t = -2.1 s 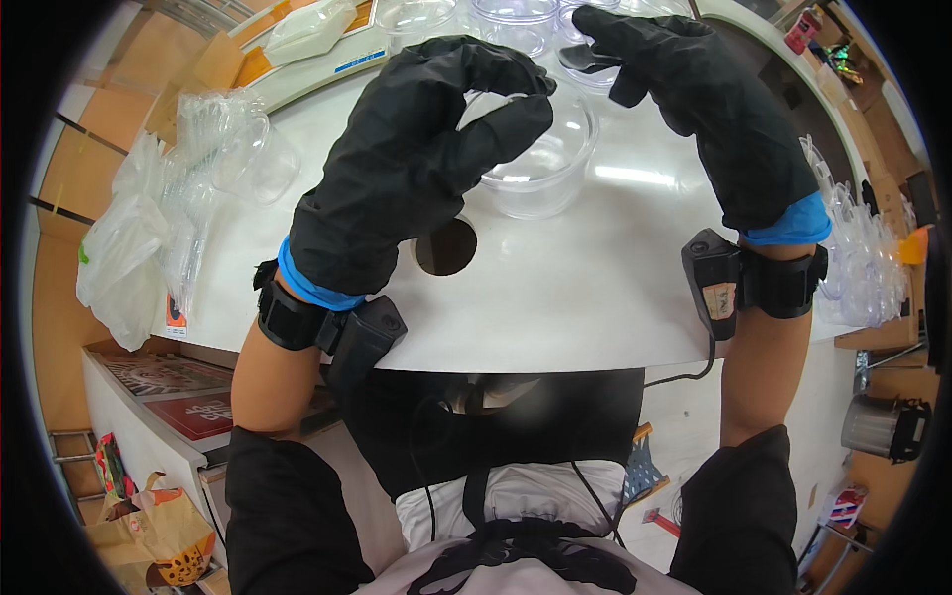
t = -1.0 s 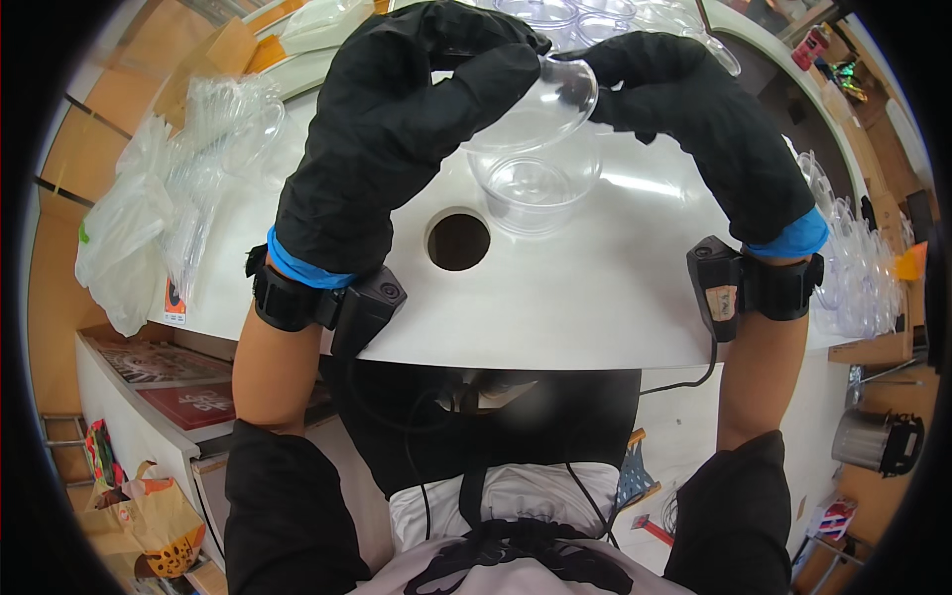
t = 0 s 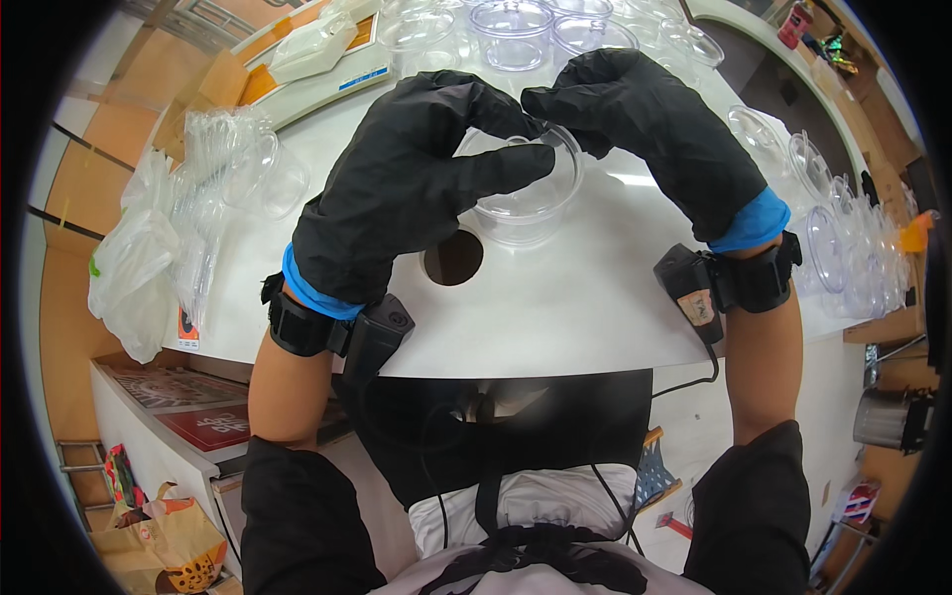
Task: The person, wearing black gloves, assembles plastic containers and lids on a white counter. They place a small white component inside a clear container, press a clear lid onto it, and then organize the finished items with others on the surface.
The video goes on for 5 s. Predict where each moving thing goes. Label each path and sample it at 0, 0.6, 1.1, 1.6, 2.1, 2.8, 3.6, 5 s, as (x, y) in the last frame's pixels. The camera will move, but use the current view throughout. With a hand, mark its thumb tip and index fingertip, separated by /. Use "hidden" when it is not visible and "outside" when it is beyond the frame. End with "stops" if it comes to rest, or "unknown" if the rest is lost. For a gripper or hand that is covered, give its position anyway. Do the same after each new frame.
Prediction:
clear plastic container: (522, 193) (520, 170) hidden hidden hidden hidden hidden hidden
clear round lid: (518, 167) (521, 145) hidden hidden hidden hidden hidden hidden
clear plastic container: (265, 176) hidden hidden hidden (510, 168) (507, 185) stops
clear round lid: (250, 161) hidden hidden hidden (500, 153) (504, 158) (508, 156) (510, 146)
left hand: (536, 172)/(521, 132) (398, 48)/(393, 13) (330, 97)/(273, 75) (348, 110)/(303, 69) (547, 224)/(545, 91) (511, 155)/(508, 127) (525, 153)/(517, 131) (518, 138)/(517, 120)
right hand: (581, 116)/(540, 94) (482, 185)/(486, 67) (622, 122)/(609, 78) (622, 105)/(632, 70) (557, 101)/(588, 101) (625, 12)/outside (588, 65)/(564, 30) (560, 86)/(552, 64)

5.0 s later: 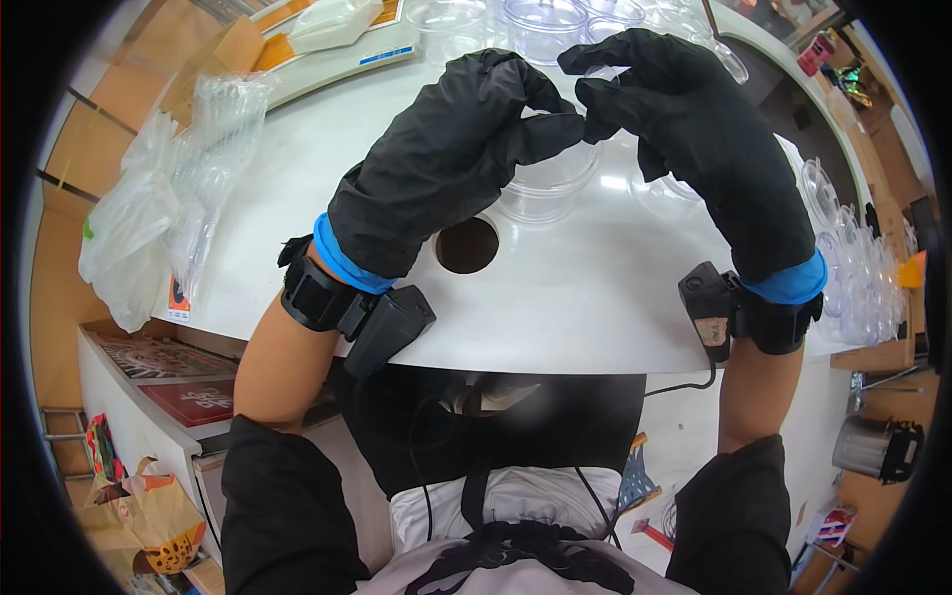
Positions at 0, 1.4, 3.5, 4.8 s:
left hand: (547, 133)/(546, 115) (548, 124)/(541, 90) (520, 102)/(523, 83) (530, 136)/(517, 99)
right hand: (595, 87)/(587, 64) (635, 33)/(624, 16) (553, 204)/(639, 189) (603, 99)/(613, 97)

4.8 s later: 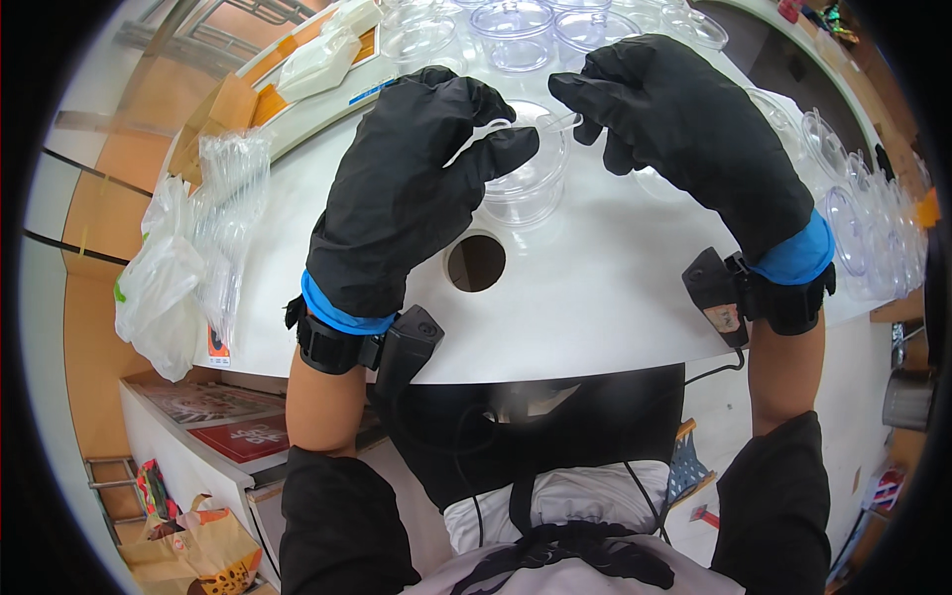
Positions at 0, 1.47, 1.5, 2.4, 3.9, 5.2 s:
clear plastic container: (519, 181) hidden hidden (400, 132) (359, 135) (359, 135)
clear round lid: (515, 146) hidden hidden (388, 109) (349, 115) (349, 115)
left hand: (513, 149)/(495, 115) (375, 127)/(311, 91) (378, 123)/(310, 83) (428, 119)/(415, 78) (294, 129)/(291, 125) (302, 113)/(293, 125)
right hand: (576, 97)/(590, 91) (656, 116)/(675, 59) (649, 117)/(667, 58) outside outside/(565, 31) (555, 6)/(555, 45)

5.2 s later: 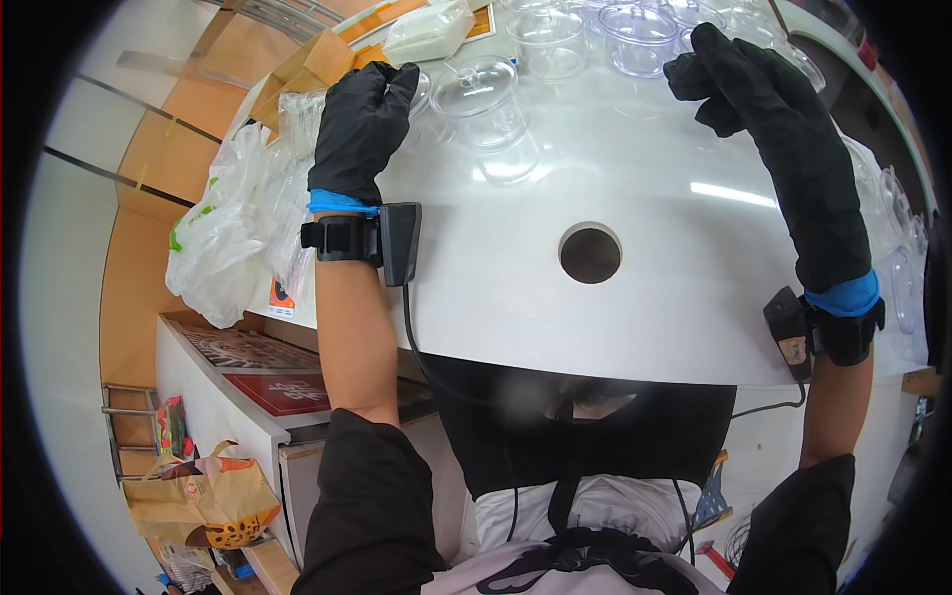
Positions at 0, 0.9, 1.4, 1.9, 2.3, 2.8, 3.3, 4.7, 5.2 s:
clear plastic container: (415, 113) (415, 113) (415, 113) (415, 113) (415, 113) (415, 113) (415, 113) (414, 155) (693, 181)
clear round lid: (405, 92) (395, 101) (351, 101) (336, 75) (592, 143) (609, 156) (371, 106) (397, 130) (695, 174)
left hand: (413, 76)/(399, 87) (416, 68)/(394, 90) (344, 67)/(350, 97) (357, 63)/(347, 60) (618, 157)/(621, 79) (623, 222)/(643, 59) (394, 103)/(372, 77) (412, 133)/(402, 122) (688, 248)/(718, 156)
right hand: (710, 30)/(696, 64) (717, 32)/(700, 64) (711, 81)/(694, 47) (719, 92)/(685, 58) (682, 60)/(602, 137) (673, 94)/(626, 118) (741, 79)/(668, 33) (724, 59)/(657, 56) (686, 64)/(681, 108)

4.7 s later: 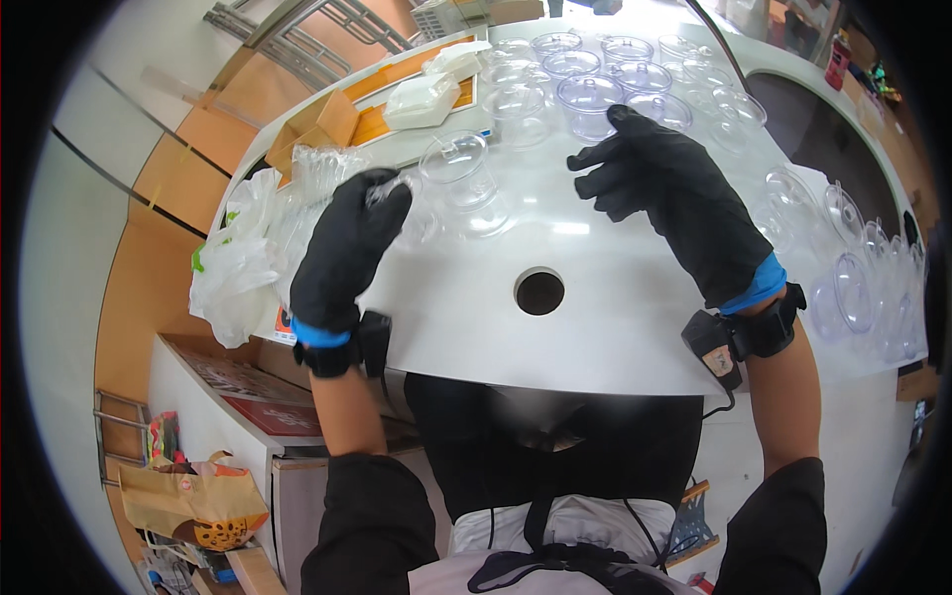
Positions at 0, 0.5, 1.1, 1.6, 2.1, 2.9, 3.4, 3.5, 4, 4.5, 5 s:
clear plastic container: (405, 211) (617, 226) (603, 240) stops
clear round lid: (393, 190) (616, 220) (608, 218) stops
left hand: (404, 194)/(397, 183) (612, 279)/(639, 203) (618, 256)/(620, 184) (611, 243)/(608, 180) (605, 229)/(594, 192) (600, 210)/(594, 194) (598, 207)/(586, 190) (598, 207)/(584, 191) (603, 213)/(583, 200) (592, 217)/(597, 199) (620, 211)/(578, 202)
right hand: (636, 123)/(589, 127) (615, 129)/(622, 165) (604, 174)/(629, 171) (616, 186)/(641, 177) (615, 171)/(641, 182) (622, 144)/(658, 203) (612, 170)/(645, 202) (611, 171)/(644, 181) (624, 193)/(626, 162) (618, 190)/(629, 160) (626, 160)/(644, 172)

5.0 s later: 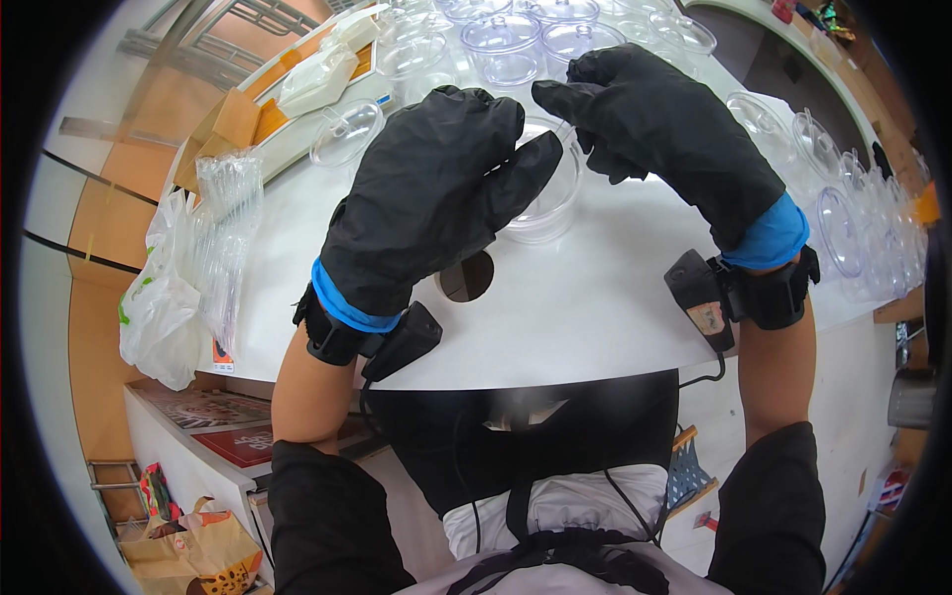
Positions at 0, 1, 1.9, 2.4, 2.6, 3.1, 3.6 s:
clear plastic container: (533, 195) (533, 195) (533, 195) (528, 179) (401, 183) hidden hidden
clear round lid: (527, 168) (528, 169) (525, 172) (518, 159) (390, 163) hidden hidden
left hand: (547, 159)/(492, 156) (531, 159)/(500, 147) (513, 176)/(533, 151) (559, 241)/(531, 109) (459, 232)/(413, 122) (326, 194)/(268, 139) (361, 180)/(351, 123)
right hand: (548, 95)/(574, 110) (537, 100)/(573, 120) (535, 101)/(567, 132) (558, 20)/(582, 94) outside/(559, 54) outside/(540, 23) outside

